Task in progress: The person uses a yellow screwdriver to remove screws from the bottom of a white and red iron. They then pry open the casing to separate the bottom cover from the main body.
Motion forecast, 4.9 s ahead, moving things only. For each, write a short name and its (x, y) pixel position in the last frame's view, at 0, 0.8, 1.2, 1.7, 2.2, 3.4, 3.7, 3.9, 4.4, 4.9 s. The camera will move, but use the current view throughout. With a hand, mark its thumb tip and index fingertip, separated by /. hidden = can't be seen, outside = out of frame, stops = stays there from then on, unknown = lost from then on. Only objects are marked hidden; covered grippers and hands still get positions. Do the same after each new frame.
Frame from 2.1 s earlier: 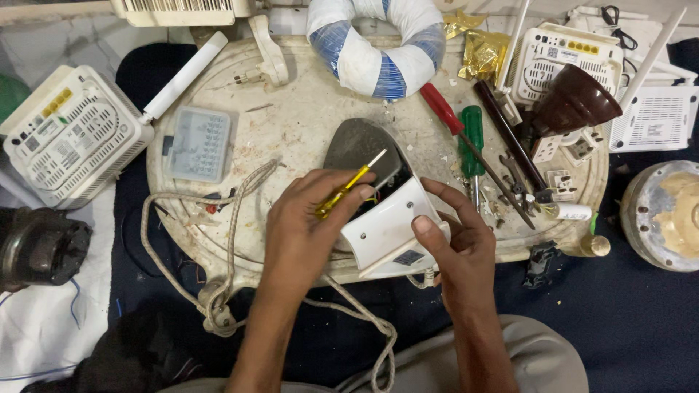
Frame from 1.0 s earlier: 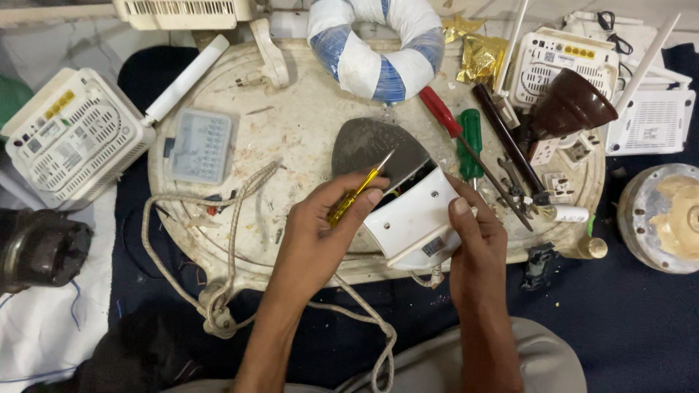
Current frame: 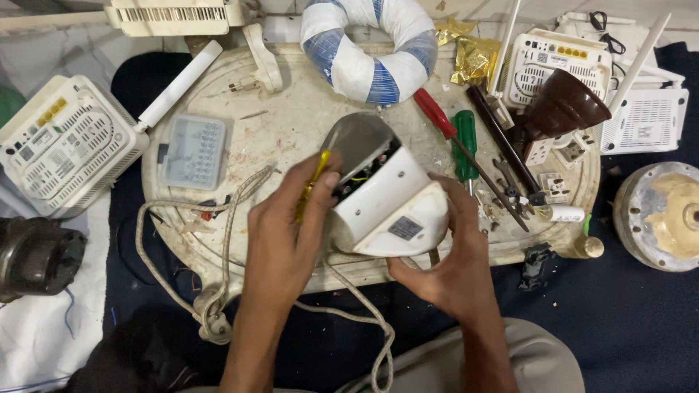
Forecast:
white and red clothes iron: (384, 193) (418, 197) (437, 190) (418, 193) (422, 186) (422, 170) (423, 169) (417, 172) (434, 168) (418, 168)
yellow screwdriver: (316, 177) (318, 179) (329, 175) (316, 178) (319, 177) (313, 172) (316, 171) (312, 165) (326, 177) (369, 203)
left hand: (330, 183)/(330, 161) (346, 191)/(344, 167) (359, 189)/(360, 166) (337, 190)/(343, 167) (336, 189)/(338, 154) (328, 171)/(340, 159) (333, 175)/(343, 161) (326, 170)/(339, 156) (348, 178)/(349, 161) (375, 233)/(398, 170)
right hand: (388, 254)/(435, 177) (426, 262)/(477, 177) (435, 255)/(487, 166) (415, 262)/(468, 169) (426, 248)/(483, 159) (427, 226)/(480, 146) (427, 227)/(479, 147) (425, 233)/(478, 148) (429, 226)/(487, 136) (408, 232)/(477, 144)

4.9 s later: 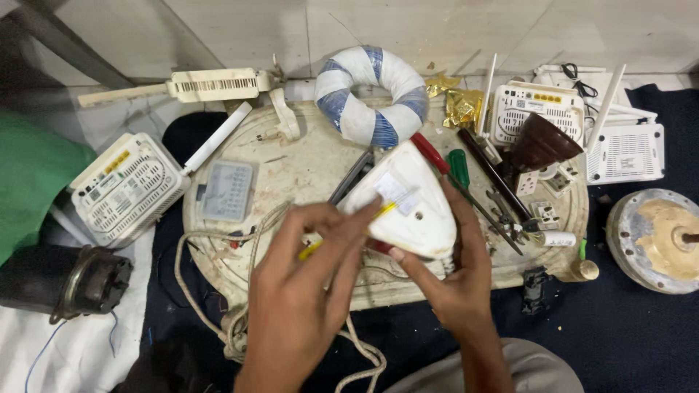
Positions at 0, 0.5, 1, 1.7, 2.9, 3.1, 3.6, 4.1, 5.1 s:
white and red clothes iron: (400, 202) (365, 228) (365, 221) (363, 219) (382, 203) (379, 203) (378, 202) (382, 203) (388, 203)
yellow screwdriver: (352, 225) (325, 273) (331, 271) (351, 262) (352, 264) (347, 264) (348, 268) (351, 259) (359, 262)
left hand: (359, 247)/(370, 200) (339, 299)/(348, 265) (331, 292)/(339, 260) (340, 294)/(338, 263) (354, 272)/(347, 263) (352, 268)/(346, 261) (360, 264)/(351, 260) (350, 267)/(344, 261) (364, 270)/(353, 274)
right hand: (395, 254)/(444, 182) (379, 285)/(402, 216) (372, 272)/(397, 213) (371, 276)/(388, 215) (365, 258)/(370, 210) (366, 263)/(362, 215) (368, 262)/(361, 217) (371, 262)/(372, 212) (380, 259)/(396, 209)

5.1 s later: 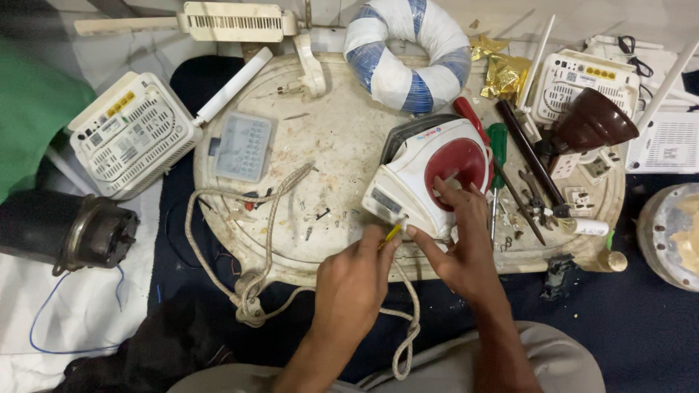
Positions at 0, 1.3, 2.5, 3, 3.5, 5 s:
left hand: (395, 246)/(381, 249) (375, 247)/(372, 233) (383, 242)/(377, 240) (386, 245)/(378, 236) (392, 241)/(381, 232) (391, 235)/(375, 228)
right hand: (411, 234)/(438, 181) (402, 233)/(429, 190) (410, 235)/(427, 198) (413, 232)/(432, 195) (409, 233)/(429, 196) (412, 225)/(432, 191)

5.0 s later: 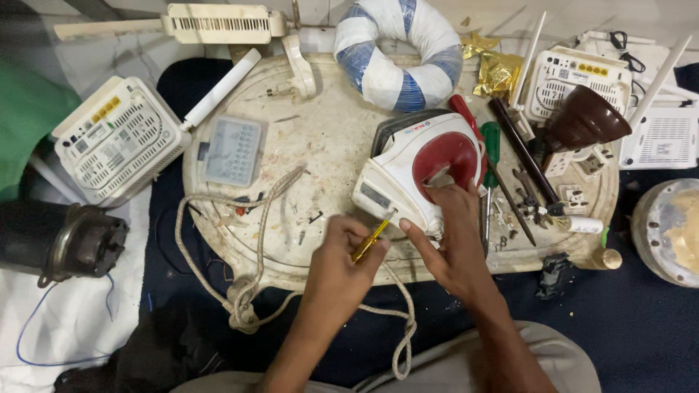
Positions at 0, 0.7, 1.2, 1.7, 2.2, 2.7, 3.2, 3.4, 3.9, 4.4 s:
yellow screwdriver: (371, 238) (371, 238) (378, 236) (383, 229) (371, 243) (381, 234) (382, 231) (379, 236) (369, 246) (373, 244)
left hand: (384, 236)/(368, 229) (379, 237)/(368, 241) (380, 241)/(371, 249) (369, 259)/(373, 232) (378, 238)/(371, 241) (379, 248)/(374, 238) (372, 255)/(375, 234) (374, 257)/(374, 244) (384, 244)/(371, 236) (375, 246)/(370, 245)

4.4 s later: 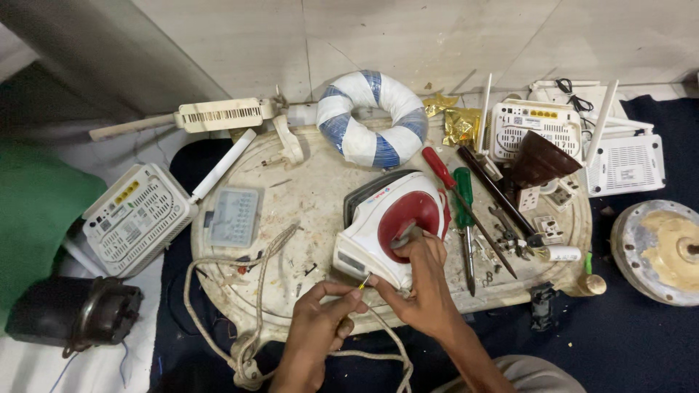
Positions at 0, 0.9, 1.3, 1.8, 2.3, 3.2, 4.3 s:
white and red clothes iron: (392, 226) (392, 227) (390, 225) (389, 225) (388, 225) (392, 242) (392, 239)
yellow screwdriver: (356, 291) (346, 314) (351, 297) (339, 314) (343, 284) hidden (347, 289)
left hand: (357, 292)/(355, 293) (355, 288)/(358, 288) (366, 293)/(359, 276) (350, 289)/(356, 287) (346, 302)/(349, 287) (348, 318)/(347, 297) (347, 301)/(342, 291)
right hand: (375, 280)/(395, 250) (377, 275)/(395, 248) (377, 275)/(393, 248) (376, 275)/(390, 249) (376, 281)/(388, 252) (359, 291)/(386, 210) (368, 295)/(390, 260)

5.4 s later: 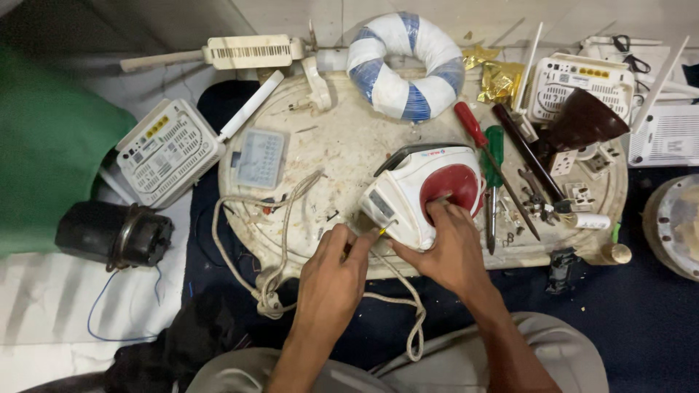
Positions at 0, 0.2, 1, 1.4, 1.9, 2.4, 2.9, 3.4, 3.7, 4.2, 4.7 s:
yellow screwdriver: (378, 235) (379, 236) (376, 232) (364, 242) (367, 241) (365, 245) (383, 228) (380, 238) (372, 250) (360, 253) (373, 235)
left hand: (364, 256)/(374, 230) (364, 259)/(374, 233) (369, 250)/(374, 229) (366, 248)/(369, 228) (358, 265)/(374, 224) (367, 250)/(371, 232) (362, 260)/(379, 223) (363, 270)/(376, 235) (364, 278)/(379, 234) (374, 255)/(375, 235) (377, 256)/(382, 221)
right hand: (395, 244)/(427, 210) (396, 244)/(427, 208) (397, 241)/(425, 208) (404, 247)/(424, 205) (393, 237)/(423, 210) (390, 238)/(414, 211) (396, 233)/(426, 209) (395, 243)/(422, 208) (399, 240)/(425, 217) (425, 226)/(429, 197) (417, 235)/(423, 209)

